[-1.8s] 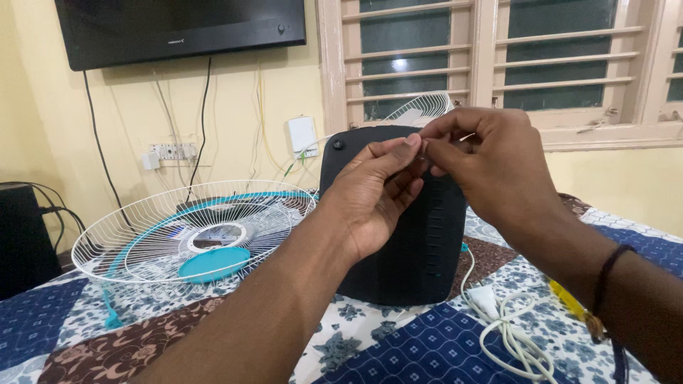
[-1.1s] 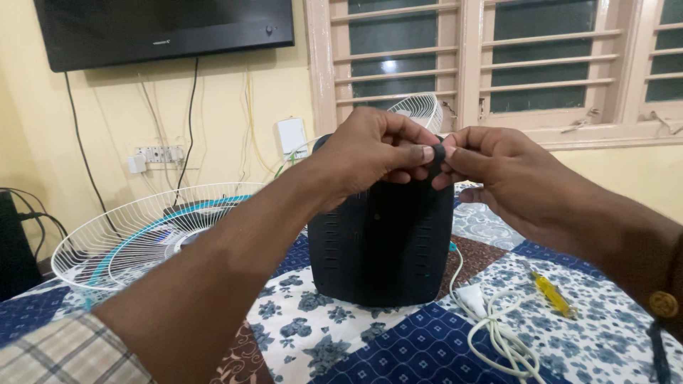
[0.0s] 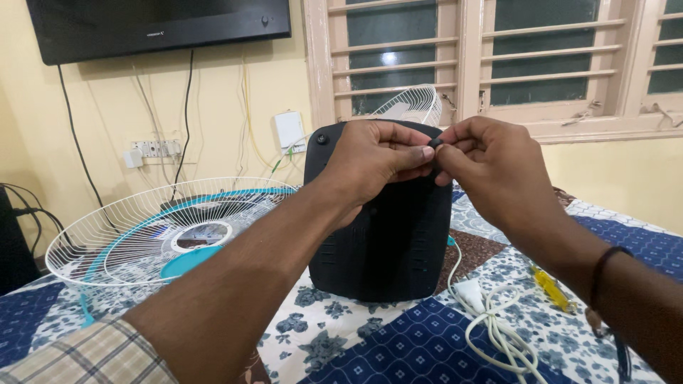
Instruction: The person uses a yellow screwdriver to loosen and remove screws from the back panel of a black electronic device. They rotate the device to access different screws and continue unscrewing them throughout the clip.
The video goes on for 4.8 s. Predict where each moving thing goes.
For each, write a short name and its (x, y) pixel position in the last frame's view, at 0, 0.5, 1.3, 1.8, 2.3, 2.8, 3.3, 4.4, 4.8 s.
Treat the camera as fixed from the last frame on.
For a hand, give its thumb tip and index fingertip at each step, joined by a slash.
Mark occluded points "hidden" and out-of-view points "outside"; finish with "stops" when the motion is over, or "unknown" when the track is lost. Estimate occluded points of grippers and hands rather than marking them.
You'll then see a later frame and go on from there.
yellow screwdriver: (550, 286) (550, 286) (550, 286) (550, 286) (550, 286) (550, 286) (550, 286) (545, 237) (505, 157)
small black rubber foot with screw: (435, 145) (458, 141) (438, 138) (432, 138) (427, 139) (429, 137) (424, 135) (420, 139) (419, 137)
left hand: (428, 150)/(428, 145) (416, 125)/(417, 91) (427, 170)/(410, 133) (426, 170)/(412, 134) (425, 170)/(412, 132) (426, 138)/(414, 127) (420, 139)/(407, 128) (415, 142)/(407, 127) (415, 140)/(405, 126)
right hand: (440, 149)/(441, 147) (459, 142)/(456, 151) (441, 144)/(446, 142) (432, 143)/(443, 141) (433, 141)/(462, 123) (437, 140)/(452, 135) (504, 192)/(503, 191) (535, 236)/(541, 246) (494, 172)/(494, 160)

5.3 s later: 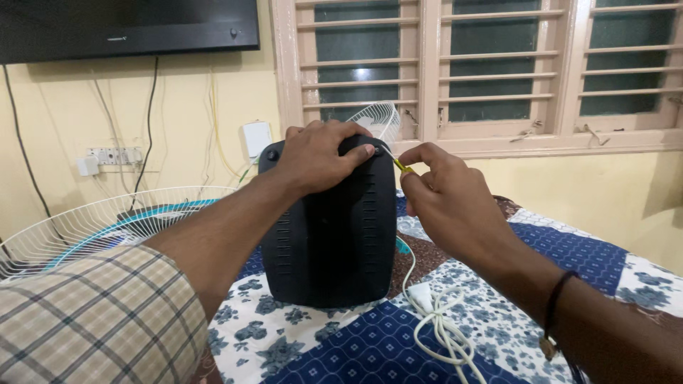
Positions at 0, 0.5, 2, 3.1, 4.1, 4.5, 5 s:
yellow screwdriver: (408, 172) (402, 177) (413, 169) (416, 180) (419, 158) (418, 160) (396, 160)
left hand: (372, 153)/(365, 139) (373, 153)/(366, 139) (378, 155)/(368, 137) (378, 161)/(362, 146) (370, 185)/(354, 127) (370, 183)/(354, 129) (374, 182)/(356, 135)
right hand: (404, 176)/(405, 168) (398, 181)/(399, 165) (405, 171)/(400, 157) (413, 166)/(414, 180) (414, 165)/(412, 151) (406, 162)/(405, 151) (406, 160)/(409, 181)

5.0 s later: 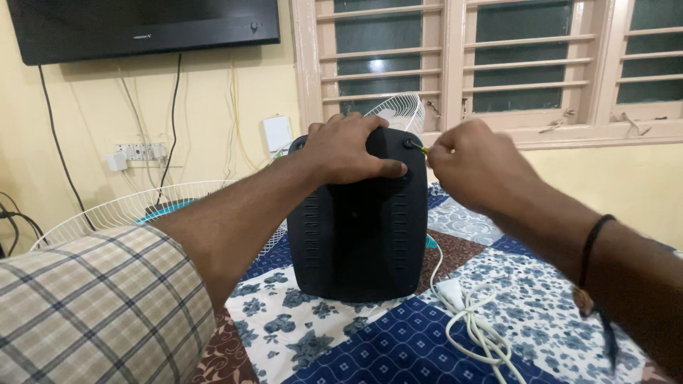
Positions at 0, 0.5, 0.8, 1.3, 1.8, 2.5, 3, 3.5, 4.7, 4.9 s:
yellow screwdriver: (429, 151) (464, 170) (484, 159) (478, 140) (455, 150) (449, 150) (428, 147) (466, 170) (450, 149) (446, 140)
left hand: (400, 176)/(380, 128) (392, 171)/(379, 115) (390, 166)/(385, 112) (399, 186)/(393, 148) (403, 182)/(392, 143) (405, 183)/(391, 140) (404, 184)/(390, 140) (410, 167)/(390, 137) stops
right hand: (437, 152)/(439, 174) (487, 165)/(453, 178) (485, 152)/(478, 167) (474, 153)/(479, 129) (441, 162)/(442, 143) (439, 157)/(438, 144) (440, 152)/(444, 154) (479, 153)/(455, 170) (439, 155)/(435, 145) (442, 154)/(443, 143)

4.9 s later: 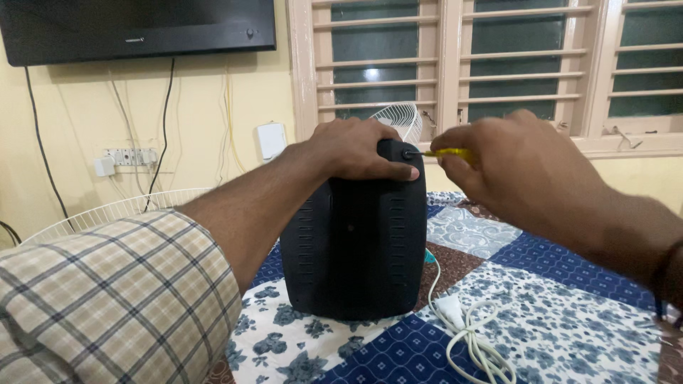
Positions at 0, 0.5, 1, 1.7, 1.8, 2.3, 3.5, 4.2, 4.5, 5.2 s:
yellow screwdriver: (452, 154) (435, 162) (467, 172) (462, 167) (464, 165) (452, 159) (445, 159) (458, 180) (488, 140) (470, 160)
right hand: (449, 169)/(448, 157) (447, 163)/(446, 165) (469, 152)/(465, 175) (456, 176)/(447, 164) (453, 176)/(446, 157) (448, 172)/(449, 158) (452, 165)/(450, 163) (476, 171)/(454, 182) (503, 155)/(485, 145) (471, 171)/(475, 149)

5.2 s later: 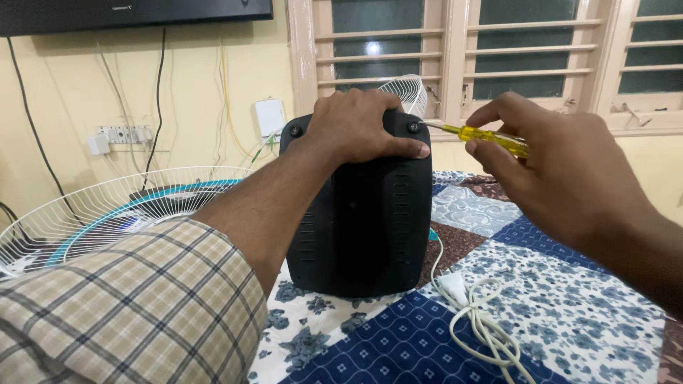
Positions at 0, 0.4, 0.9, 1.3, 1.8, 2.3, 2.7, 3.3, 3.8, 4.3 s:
yellow screwdriver: (478, 135) (474, 141) (465, 121) (461, 122) (462, 157) (502, 126) (487, 130) (471, 130) (466, 118) (452, 131)
right hand: (479, 146)/(483, 124) (466, 151)/(474, 136) (470, 134)/(475, 130) (452, 116)/(461, 123) (474, 148)/(462, 168) (501, 142)/(508, 116) (486, 146)/(483, 123) (467, 142)/(471, 126) (464, 132)/(477, 115) (454, 126)/(466, 140)

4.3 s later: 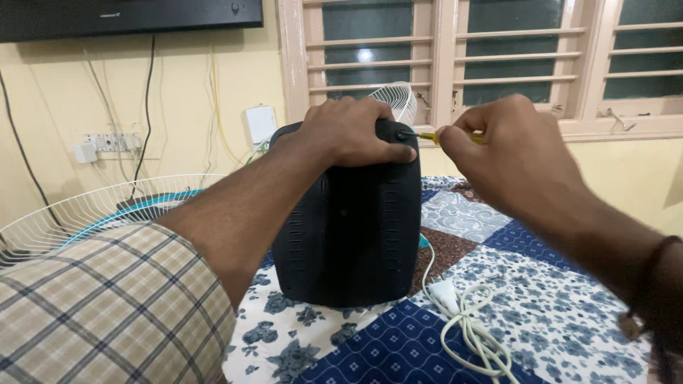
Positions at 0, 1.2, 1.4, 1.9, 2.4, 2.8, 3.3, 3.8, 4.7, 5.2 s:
yellow screwdriver: (442, 137) (458, 143) (456, 144) (444, 147) (439, 136) (457, 160) (469, 137) (457, 134) (448, 127) (449, 162)
left hand: (408, 160)/(384, 133) (409, 150)/(383, 125) (410, 149)/(383, 126) (412, 149)/(384, 123) (407, 158)/(383, 134) (405, 160)/(382, 129) (404, 156)/(382, 134) (405, 157)/(381, 136) (382, 152)/(384, 98) (383, 150)/(390, 108)
right hand: (443, 132)/(455, 146) (468, 153)/(462, 141) (465, 154)/(459, 141) (454, 153)/(446, 142) (452, 133)/(445, 137) (470, 144)/(454, 161) (464, 151)/(479, 138) (450, 147)/(460, 138) (447, 120)/(463, 118) (470, 153)/(458, 165)

